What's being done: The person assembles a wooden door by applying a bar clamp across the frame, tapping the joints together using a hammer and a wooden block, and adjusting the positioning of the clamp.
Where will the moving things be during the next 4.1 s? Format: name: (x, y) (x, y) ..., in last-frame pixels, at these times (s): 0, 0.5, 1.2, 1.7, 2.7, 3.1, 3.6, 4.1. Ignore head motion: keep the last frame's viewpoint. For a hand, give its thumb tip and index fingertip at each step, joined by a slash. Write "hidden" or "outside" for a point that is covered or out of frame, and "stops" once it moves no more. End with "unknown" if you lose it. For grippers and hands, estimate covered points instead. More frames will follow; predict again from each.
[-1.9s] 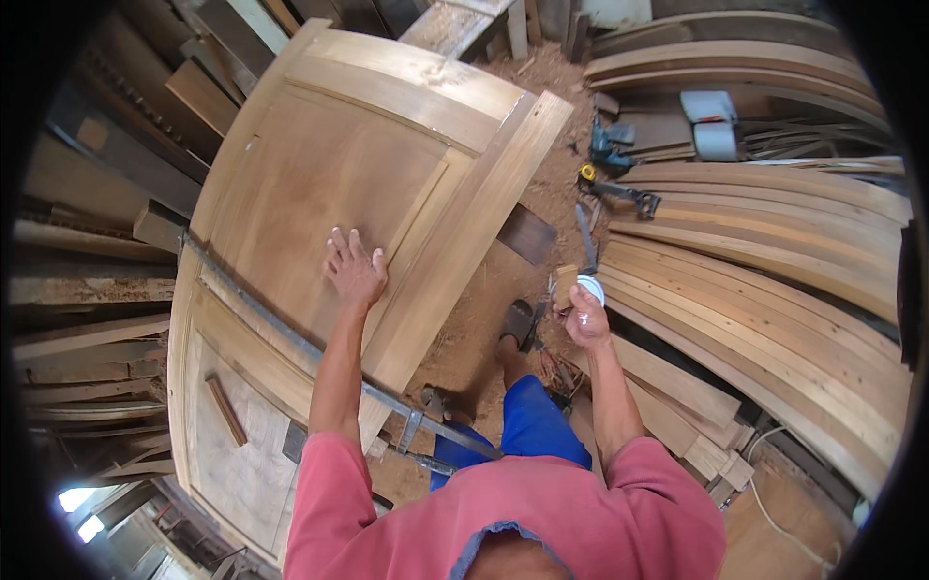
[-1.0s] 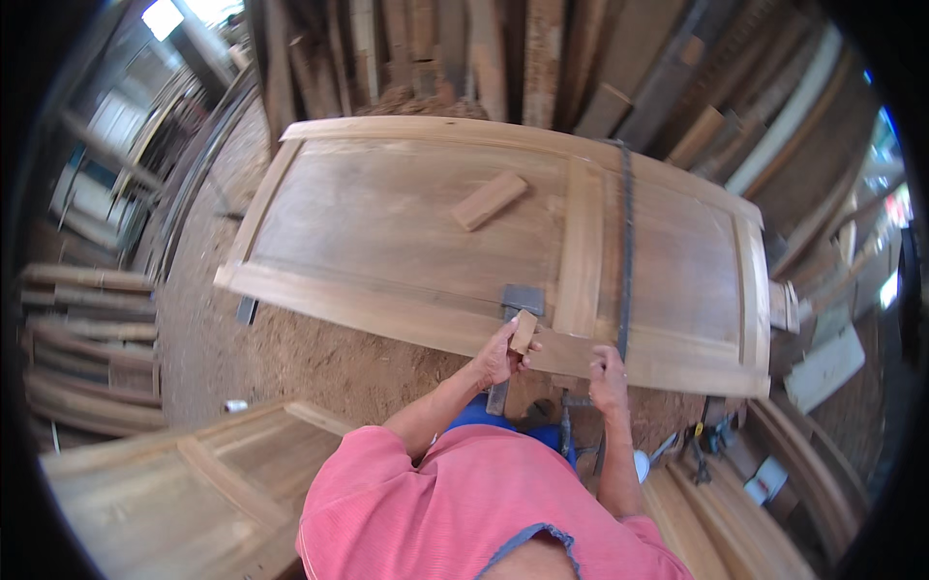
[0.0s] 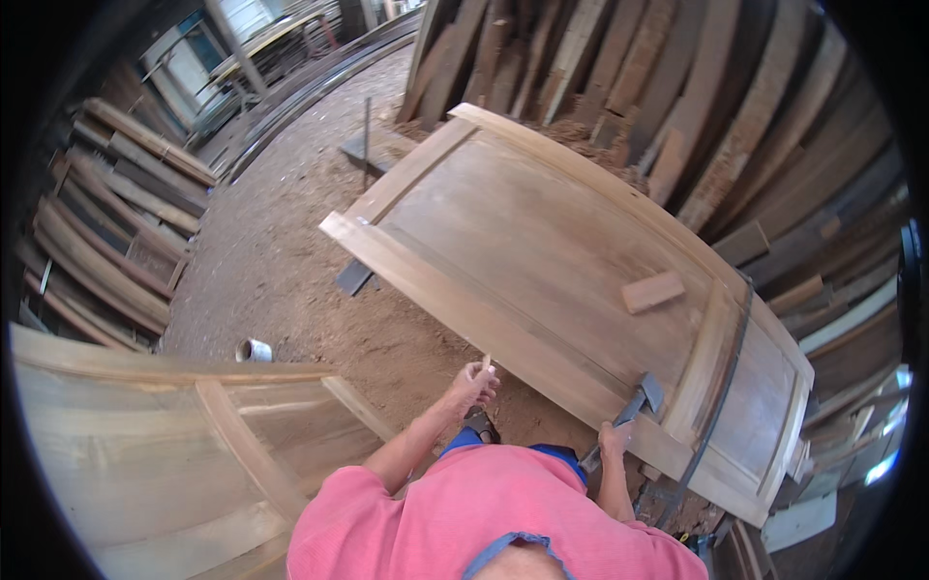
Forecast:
small wooden block: (485, 365) (416, 329) (443, 245) (455, 235) stops
dark metal hammer: (626, 416) (588, 333) (574, 323) stops
long steel bar clamp: (366, 144) (366, 144) (366, 144) (366, 144) (350, 157) (323, 175) (317, 164) (323, 179)
left hand: (492, 365)/(492, 369) (424, 342)/(417, 334) (401, 274)/(394, 261) (322, 251)/(323, 247) (389, 134)/(389, 137) (326, 162)/(335, 175) (301, 142)/(316, 154) (315, 187)/(329, 180)
right hand: (608, 424)/(628, 417) (576, 342)/(598, 330) (453, 254)/(460, 244) (464, 254)/(481, 250) (368, 222)/(376, 227) (322, 214)/(337, 218) (325, 182)/(332, 186) (324, 156)/(311, 169)

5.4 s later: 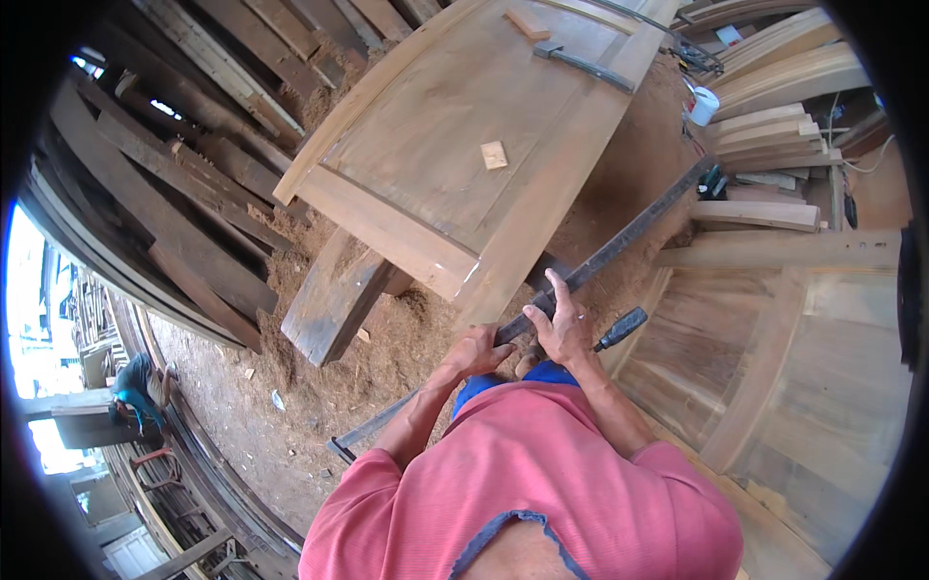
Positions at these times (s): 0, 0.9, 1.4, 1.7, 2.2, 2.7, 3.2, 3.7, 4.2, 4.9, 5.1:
small wooden block: (493, 155) (493, 155) (493, 155) (493, 155) (493, 155) (493, 155) (493, 155) (493, 155) (493, 155) (503, 162) (511, 184)
long steel bar clamp: (528, 319) (479, 263) (461, 200) (458, 196) (465, 206) (448, 191) (460, 202) (448, 202) (452, 212) (456, 233) (457, 237)
left hand: (513, 348)/(500, 341) (465, 272)/(468, 261) (448, 206)/(456, 199) (430, 191)/(439, 185) (421, 191)/(432, 182) (416, 180)/(426, 171) (338, 157)/(320, 142) (289, 145)/(286, 149) (297, 155)/(288, 162) (303, 161)/(298, 161) (295, 166)/(293, 160)
right hand: (529, 308)/(550, 273) (616, 251)/(626, 238) (612, 272)/(631, 269) (580, 269)/(596, 271) (568, 266)/(588, 264) (587, 271)/(607, 270) (587, 280)/(604, 276) (586, 276)/(602, 272) (572, 273)/(589, 269) (491, 164)/(512, 150) (502, 166)/(500, 173)

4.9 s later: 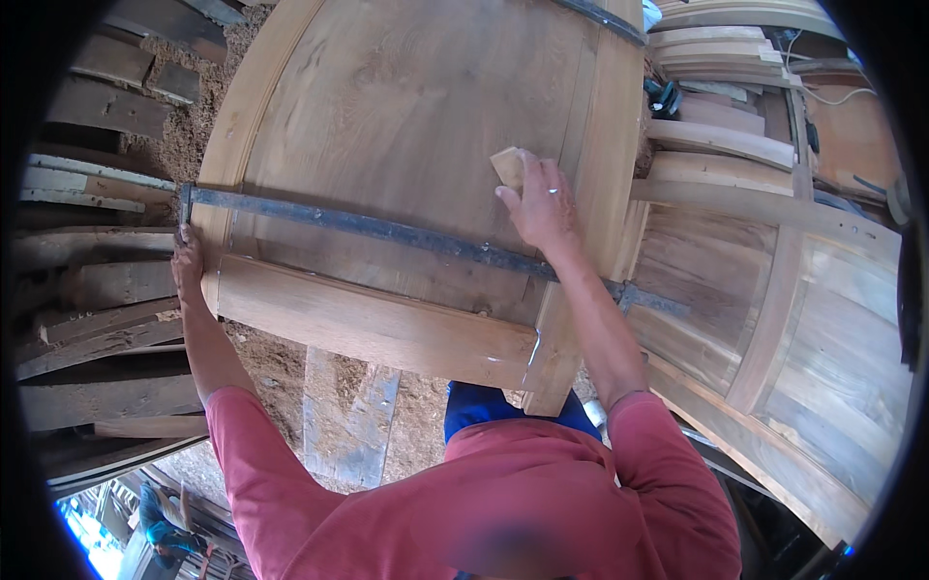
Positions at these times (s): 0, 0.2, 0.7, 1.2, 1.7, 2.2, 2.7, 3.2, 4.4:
small wooden block: (508, 168) (533, 203) (526, 303) (526, 303) (503, 293) (548, 346) (547, 335) (548, 332) (554, 328)
long steel bar clamp: (424, 239) (424, 241) (433, 246) (481, 250) (490, 253) (508, 256) (522, 260) (516, 258) (499, 244)
left hand: (192, 229)/(184, 228) (184, 240)/(177, 230) (185, 228)/(178, 235) (289, 214)/(259, 203) (528, 321)/(501, 285) (555, 371)/(566, 341) (565, 360)/(580, 328) (564, 356)/(578, 326) (562, 358)/(565, 334)
right hand: (509, 188)/(529, 157) (546, 205)/(527, 201) (634, 313)/(650, 293) (610, 305)/(630, 281) (600, 296)/(625, 265) (596, 288)/(613, 260) (595, 288)/(621, 261) (592, 287)/(614, 259) (589, 284)/(604, 257)

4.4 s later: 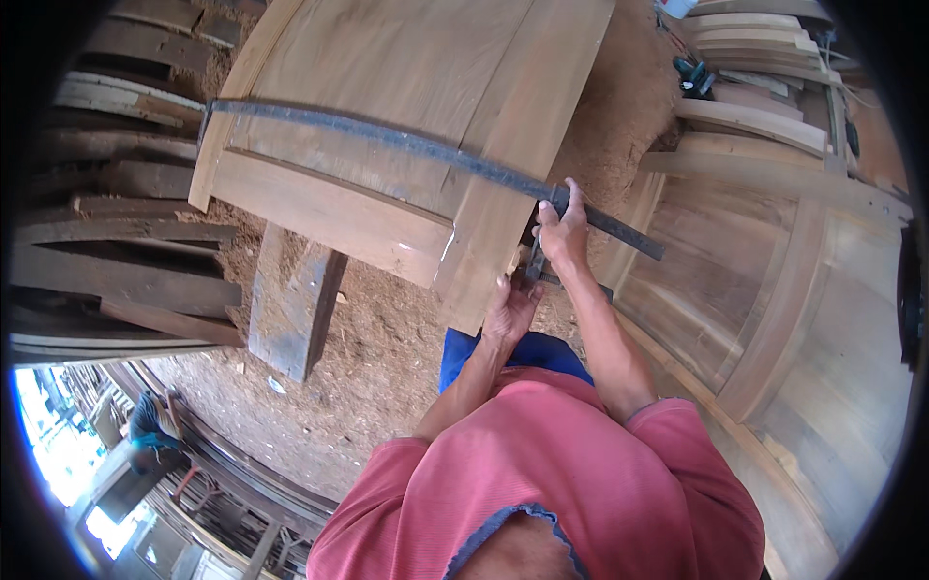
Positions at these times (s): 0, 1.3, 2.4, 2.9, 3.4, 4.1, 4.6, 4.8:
long steel bar clamp: (444, 152) (444, 157) (405, 139) (387, 135) (401, 154) (419, 164) (438, 165) (444, 163)
left hand: (502, 282)/(517, 263) (499, 263)/(502, 261) (354, 228)/(356, 217) (225, 159)/(223, 149) (208, 159)/(205, 152) (213, 149)/(200, 155) (446, 299)/(470, 308) (511, 301)/(522, 298)
right hand: (541, 204)/(564, 181) (560, 229)/(586, 199) (554, 224)/(584, 198) (556, 230)/(596, 207) (571, 294)/(594, 259) (572, 316)/(584, 296) (556, 298)/(562, 276) (557, 300)/(565, 280)

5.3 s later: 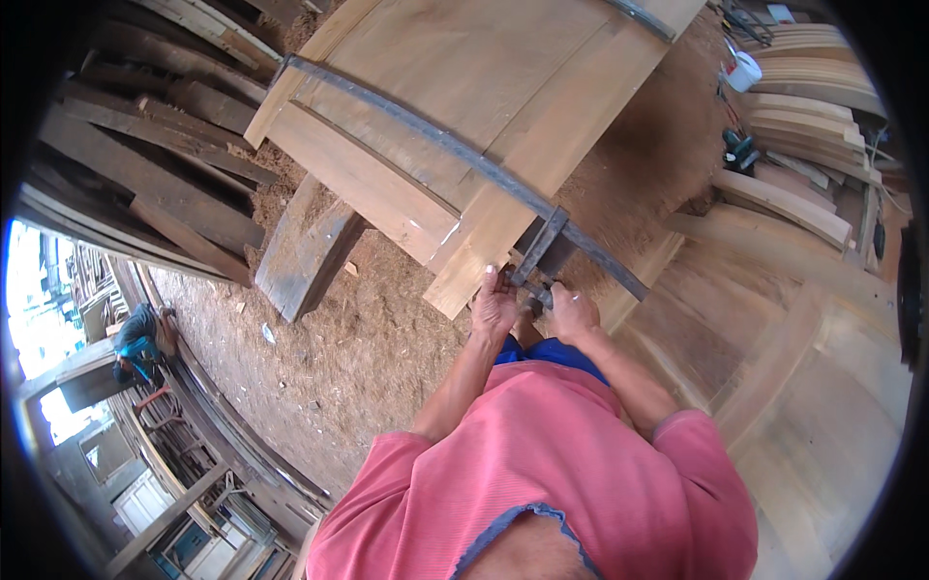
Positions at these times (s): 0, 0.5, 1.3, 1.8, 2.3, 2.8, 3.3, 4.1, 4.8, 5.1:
long steel bar clamp: (476, 159) (470, 156) (472, 156) (483, 160) (475, 152) (470, 145) (461, 143) (462, 142) (463, 140) (474, 153)
left hand: (489, 269)/(494, 264) (492, 279)/(503, 276) (420, 253)/(435, 258) (427, 251)/(439, 253) stops

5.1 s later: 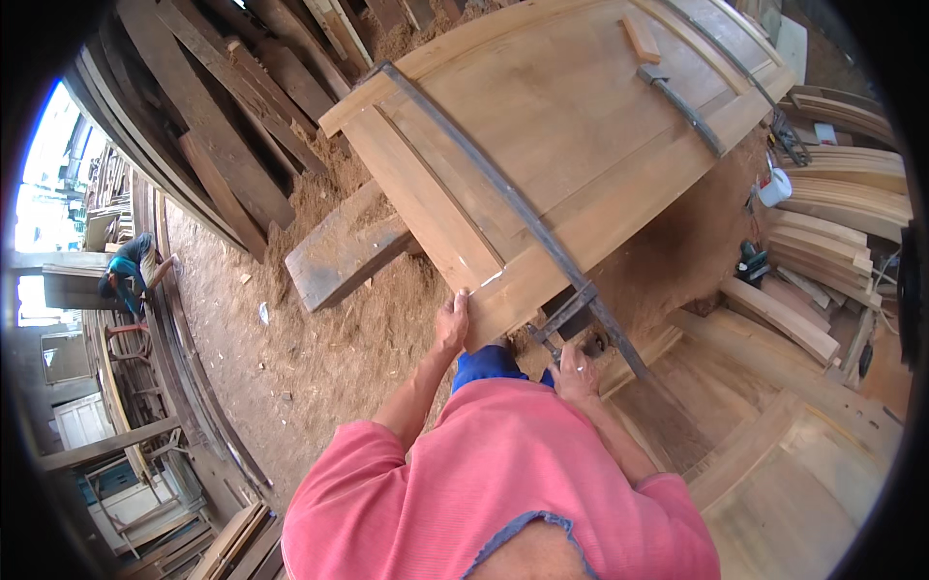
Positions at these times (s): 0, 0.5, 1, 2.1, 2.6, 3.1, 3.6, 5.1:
dark metal hammer: (681, 107) (681, 107) (681, 107) (681, 107) (681, 107) (669, 109) (633, 96) (371, 272)
left hand: (461, 291)/(469, 297) (446, 295)/(455, 300) (456, 290)/(461, 294) (441, 309)/(437, 311) (450, 318)/(445, 313) (472, 329)/(447, 323) (468, 334)/(447, 320) (485, 315)/(470, 298)
right hand: (554, 365)/(567, 351) (540, 374)/(550, 352) (553, 371)/(551, 361) (658, 285)/(649, 275) (678, 166)/(680, 149) (660, 115)/(666, 105) (616, 95)/(618, 94) (384, 281)/(373, 280)

